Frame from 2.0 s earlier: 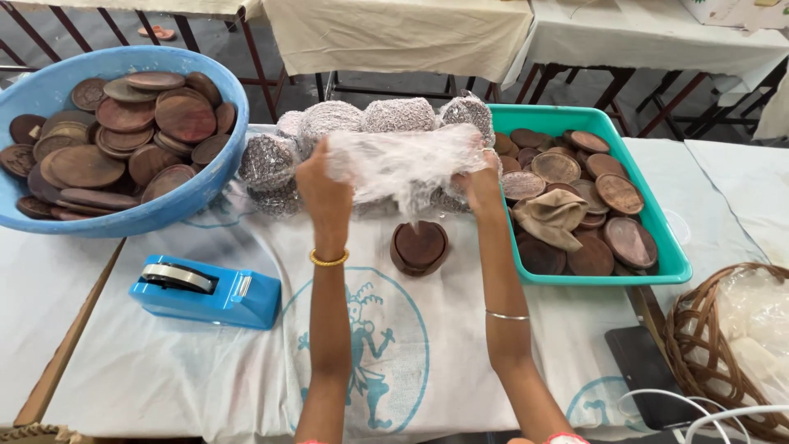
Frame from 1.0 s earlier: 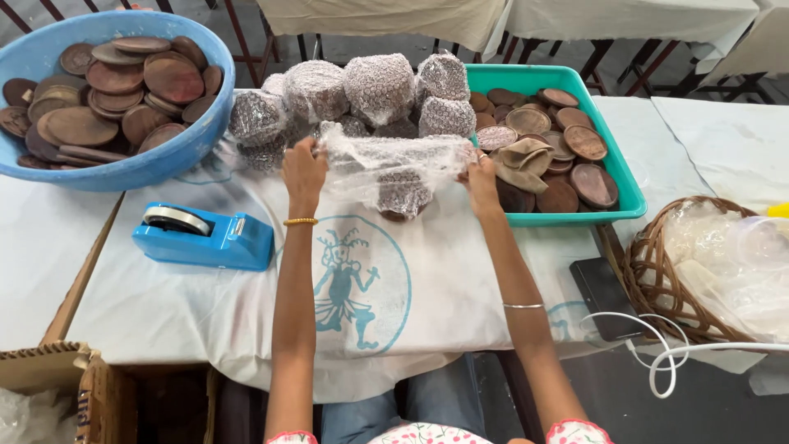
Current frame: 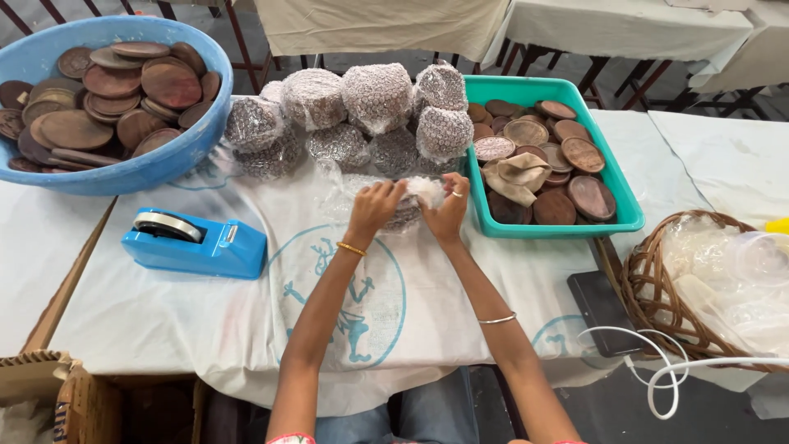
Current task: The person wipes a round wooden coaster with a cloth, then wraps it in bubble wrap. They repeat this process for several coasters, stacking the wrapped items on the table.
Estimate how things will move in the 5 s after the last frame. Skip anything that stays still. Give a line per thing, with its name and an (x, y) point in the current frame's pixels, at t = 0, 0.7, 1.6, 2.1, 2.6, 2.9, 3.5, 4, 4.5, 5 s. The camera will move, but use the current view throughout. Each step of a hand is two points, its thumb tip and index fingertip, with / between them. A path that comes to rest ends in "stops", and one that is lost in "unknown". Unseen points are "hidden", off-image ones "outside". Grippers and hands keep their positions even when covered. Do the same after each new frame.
clear bubble wrap sheet: (380, 200) (377, 211) (409, 211) (409, 214) (395, 205) (384, 222) (346, 238) (345, 243) stops
left hand: (402, 192)/(404, 183) (348, 189)/(351, 181) (353, 178)/(358, 178) (357, 185)/(365, 167) (343, 177)/(349, 181) (312, 190)/(312, 174) (425, 203)/(429, 182) (414, 209)/(417, 203) (434, 220)/(421, 211) (428, 217)/(421, 209)
right hand: (418, 194)/(443, 176) (398, 223)/(397, 228) (470, 180)/(470, 181) (446, 194)/(462, 184) (474, 178)/(469, 183) (468, 178)/(461, 190) (430, 203)/(431, 201) (438, 193)/(435, 197) (438, 192)/(435, 199) (430, 196)/(424, 203)

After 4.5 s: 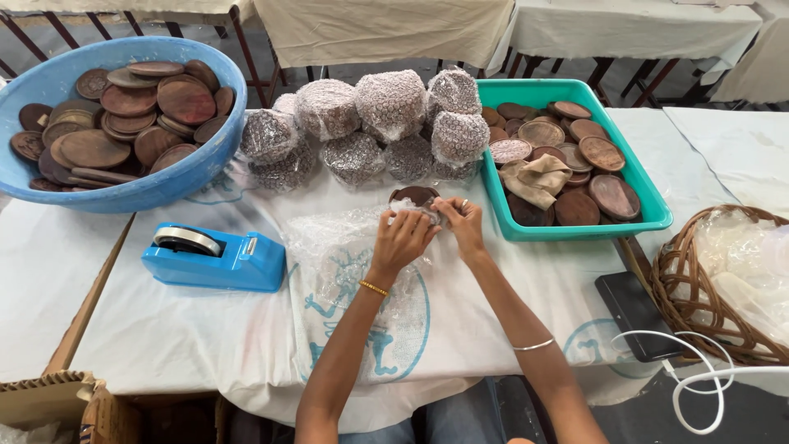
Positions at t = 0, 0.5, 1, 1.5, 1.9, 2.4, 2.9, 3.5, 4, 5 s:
clear bubble wrap sheet: (349, 255) (350, 255) (351, 256) (355, 259) (350, 256) (345, 256) (349, 255) (353, 254) (347, 259) (349, 274)
left hand: (437, 228)/(424, 219) (431, 225)/(423, 217) (430, 229)/(424, 233) (429, 231)/(425, 237) (423, 227)/(420, 230) (395, 210)/(395, 207) (418, 223)/(415, 210) (401, 216)/(397, 219) (421, 222)/(415, 203) (399, 210)/(400, 213)
right hand: (439, 199)/(437, 207) (432, 204)/(427, 211) (434, 205)/(437, 204) (434, 205)/(438, 206) (468, 184)/(471, 191) (473, 201)/(471, 213) (428, 206)/(426, 204) (450, 199)/(449, 199) (443, 205)/(438, 207) (431, 226)/(430, 227)

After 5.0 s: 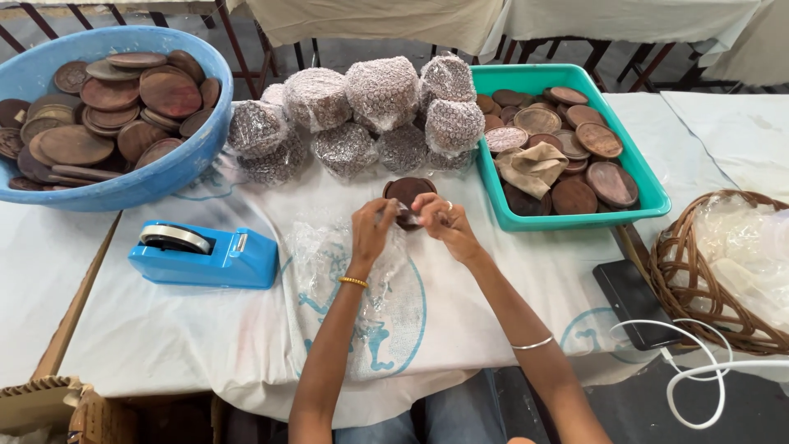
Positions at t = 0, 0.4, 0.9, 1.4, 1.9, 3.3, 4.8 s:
left hand: (391, 202)/(393, 205) (371, 194)/(377, 198) (373, 196)/(378, 199) (374, 198)/(379, 201) (375, 198)/(378, 200) (411, 211)/(406, 189) (414, 208)/(416, 213)
right hand: (424, 217)/(423, 219) (461, 187)/(455, 199) (450, 191)/(433, 190) (443, 190)/(449, 162) (446, 190)/(433, 194) (436, 201)/(429, 193) (421, 209)/(418, 201)

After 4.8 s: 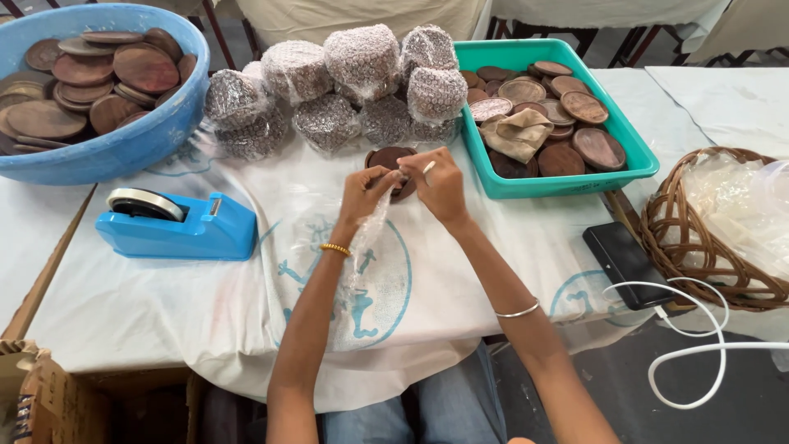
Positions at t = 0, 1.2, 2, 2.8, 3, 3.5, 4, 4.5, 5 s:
clear bubble wrap sheet: (335, 232) (325, 232) (324, 230) (331, 226) (334, 225) (312, 224) (373, 197) (391, 188) (374, 186)
left hand: (396, 171)/(399, 178) (358, 163)/(366, 174) (361, 162)/(369, 175) (373, 163)/(380, 174) (376, 161)/(383, 174) (375, 149)/(367, 147) (362, 160)/(350, 156) (380, 178)/(373, 163) (323, 150)/(324, 146)
right hand: (403, 170)/(399, 161) (379, 201)/(386, 189) (550, 124)/(513, 93) (597, 82)/(590, 66) (556, 84)/(556, 72) (375, 212)/(380, 182) (422, 158)/(410, 160) (405, 173)/(413, 166) (404, 178)/(419, 168)

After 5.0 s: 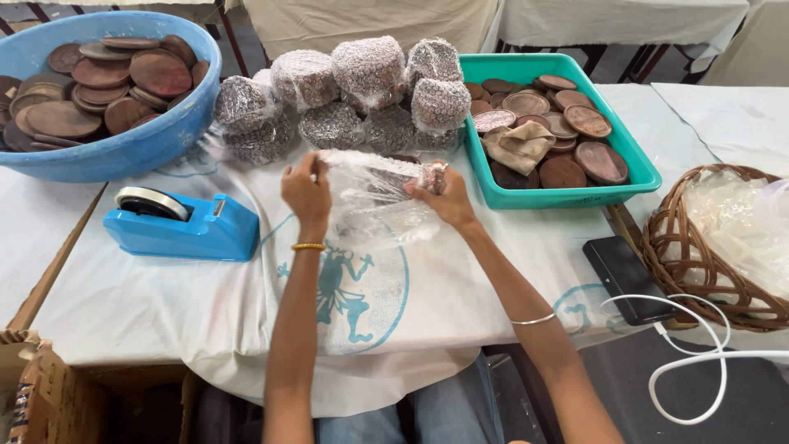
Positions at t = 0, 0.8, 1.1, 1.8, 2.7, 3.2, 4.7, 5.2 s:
clear bubble wrap sheet: (376, 195) (382, 219) (396, 221) (397, 232) (400, 233) (403, 235) (403, 238) (407, 241)
left hand: (328, 159)/(329, 156) (358, 170)/(364, 160) (376, 183)/(382, 170) (389, 185)/(387, 175) (398, 199)/(406, 194) (404, 206)/(406, 204) (399, 194)/(392, 192) (399, 193)/(398, 192)
right hand: (406, 188)/(420, 179) (394, 192)/(399, 186) (423, 164)/(421, 169) (410, 181)/(409, 163) (413, 184)/(413, 187) (414, 184)/(414, 186) (428, 169)/(428, 156) (406, 187)/(407, 181)

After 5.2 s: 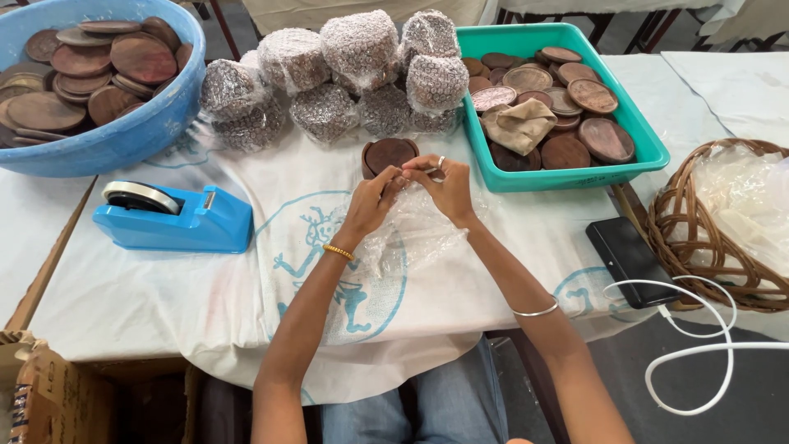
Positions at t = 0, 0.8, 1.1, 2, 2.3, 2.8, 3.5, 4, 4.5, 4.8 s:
clear bubble wrap sheet: (411, 228) (406, 231) (404, 234) (412, 210) (419, 213) (269, 79) (322, 92) (339, 87) (342, 80) (336, 75)
left hand: (401, 178)/(400, 177) (402, 188)/(400, 188) (411, 205)/(398, 196) (400, 178)/(388, 176) (398, 172)/(387, 172) (356, 47)/(344, 42) (268, 36)/(259, 31) (265, 3)/(260, 16) outside/(253, 23) outside/(227, 33)
right hand: (408, 171)/(409, 165) (424, 161)/(416, 148) (432, 154)/(438, 151) (493, 23)/(495, 13) (650, 6)/outside (352, 82)/(361, 34) (408, 39)/(406, 32) (418, 57)/(420, 41) (395, 71)/(395, 41) (423, 72)/(414, 56)

